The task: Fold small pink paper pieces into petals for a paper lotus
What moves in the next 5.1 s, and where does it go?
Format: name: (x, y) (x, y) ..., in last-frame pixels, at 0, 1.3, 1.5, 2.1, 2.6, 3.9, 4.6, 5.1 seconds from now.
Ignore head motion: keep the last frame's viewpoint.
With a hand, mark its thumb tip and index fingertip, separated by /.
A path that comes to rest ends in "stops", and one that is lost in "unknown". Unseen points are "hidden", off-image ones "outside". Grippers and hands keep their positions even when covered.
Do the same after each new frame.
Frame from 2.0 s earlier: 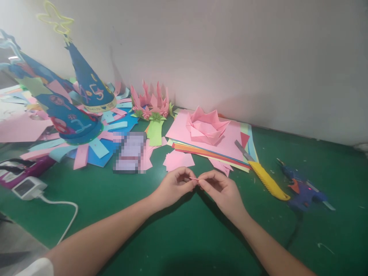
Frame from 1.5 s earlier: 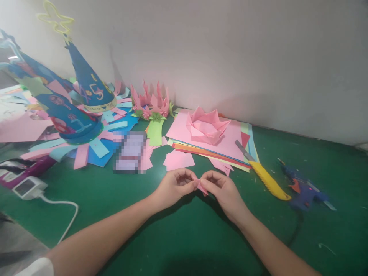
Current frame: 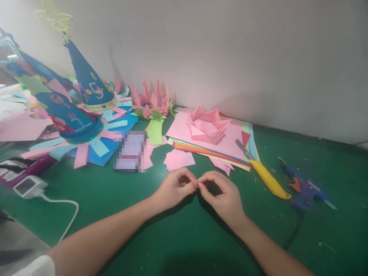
left hand: (200, 183)/(193, 185) (199, 180)/(196, 183) (198, 176)/(195, 182) (200, 180)/(197, 184) (200, 178)/(195, 184) (195, 178)/(197, 182) (197, 174)/(194, 180) (195, 174)/(193, 180)
right hand: (201, 183)/(200, 187) (204, 188)/(196, 185) (203, 188)/(195, 185) (199, 188)/(199, 194) (198, 190)/(198, 194) (199, 180)/(200, 185) (200, 178)/(203, 186) (202, 179)/(203, 185)

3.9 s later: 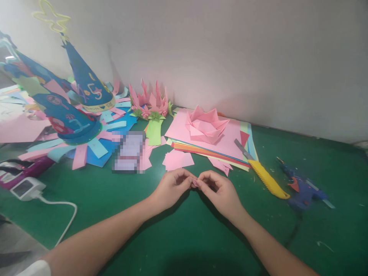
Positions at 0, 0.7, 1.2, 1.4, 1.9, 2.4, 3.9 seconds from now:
left hand: (194, 178)/(196, 183) (196, 174)/(193, 181) (194, 174)/(192, 180) (197, 188)/(192, 188) (198, 186)/(194, 187) (201, 184)/(195, 187) (199, 181)/(193, 183)
right hand: (198, 181)/(199, 185) (199, 179)/(202, 187) (201, 180)/(202, 185) (204, 183)/(208, 189) (201, 181)/(201, 186) (200, 179)/(201, 187) (202, 180)/(205, 184)

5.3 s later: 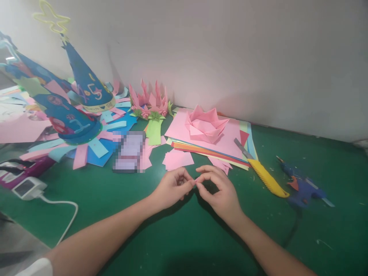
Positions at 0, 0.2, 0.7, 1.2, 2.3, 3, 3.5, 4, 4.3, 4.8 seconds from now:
small folded pink paper petal: (195, 182) (196, 181) (201, 180) (200, 178) (199, 177) (201, 177) (199, 178) (201, 181) (199, 185) (203, 155)
left hand: (197, 182)/(190, 185) (198, 183)/(192, 186) (195, 184)/(191, 187) (195, 184)/(192, 185) (195, 181)/(190, 183) (197, 185)/(196, 184) (196, 178)/(191, 181) (200, 183)/(195, 188) (196, 184)/(193, 188) (185, 174)/(190, 165)
right hand: (200, 183)/(199, 184) (200, 182)/(201, 185) (200, 182)/(205, 181) (199, 180)/(208, 176) (202, 177)/(211, 172) (205, 173)/(217, 172) (203, 175)/(214, 173) (201, 179)/(201, 173) (204, 185)/(201, 191) (203, 158)/(202, 162)

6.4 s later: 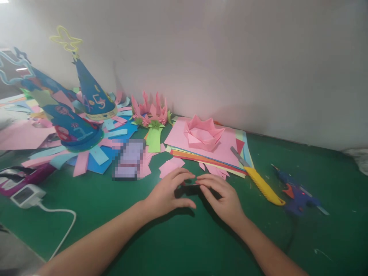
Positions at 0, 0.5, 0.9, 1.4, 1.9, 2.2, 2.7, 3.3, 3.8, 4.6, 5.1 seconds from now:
small pink paper rectangle: (192, 183) (193, 188) (190, 196) (189, 194) (191, 198) (191, 193) (189, 189) (193, 189) (194, 189) stops
left hand: (197, 205)/(196, 179) (191, 187)/(186, 180) (191, 189)/(192, 188) (193, 190)/(190, 181) (194, 195)/(195, 188) (193, 188)/(192, 180) (192, 184)/(191, 180) (198, 188)/(193, 181) (198, 189)/(193, 181) (198, 189)/(193, 180) (197, 190)/(189, 185)
right hand: (203, 186)/(197, 185) (204, 183)/(200, 180) (196, 191)/(198, 186) (200, 190)/(197, 192) (201, 193)/(202, 197) (203, 185)/(197, 182) (196, 192)/(195, 192) (197, 186)/(199, 182) (197, 186)/(197, 190) (198, 186)/(197, 187) (197, 185)/(198, 190)

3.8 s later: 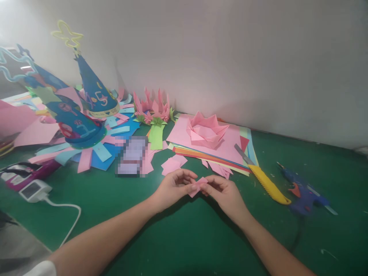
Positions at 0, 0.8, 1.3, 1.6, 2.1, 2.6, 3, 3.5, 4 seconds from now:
left hand: (201, 187)/(196, 179) (201, 186)/(195, 178) (200, 188)/(192, 183) (196, 187)/(193, 189) (197, 188)/(201, 190) (195, 188)/(201, 187) (194, 190)/(201, 188) (194, 189)/(199, 195) (196, 190)/(197, 196)
right hand: (200, 184)/(200, 187) (201, 184)/(200, 185) (200, 183)/(201, 188) (200, 183)/(201, 190) (200, 182)/(203, 191) (201, 181)/(204, 191) (201, 181)/(207, 193) (200, 182)/(207, 194) (202, 184)/(206, 189)

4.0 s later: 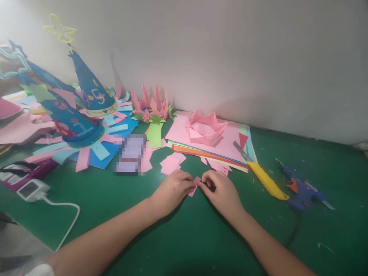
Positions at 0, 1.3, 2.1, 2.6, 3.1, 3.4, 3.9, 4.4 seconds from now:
small pink paper rectangle: (194, 186) (193, 186) (190, 190) (194, 186) (196, 185) (199, 181) (197, 178) (194, 178)
left hand: (195, 187)/(196, 193) (188, 189)/(188, 179) (181, 176)/(186, 176) (193, 189)/(195, 184) (193, 186)/(195, 187) (196, 186)/(195, 184) (187, 180)/(195, 182) (190, 182)/(192, 184)
right hand: (201, 181)/(205, 186) (204, 180)/(206, 187) (194, 188)/(188, 189) (199, 185)/(195, 188) (200, 185)/(197, 188) (204, 184)/(200, 186) (197, 188)/(195, 189) (195, 187)/(198, 192)

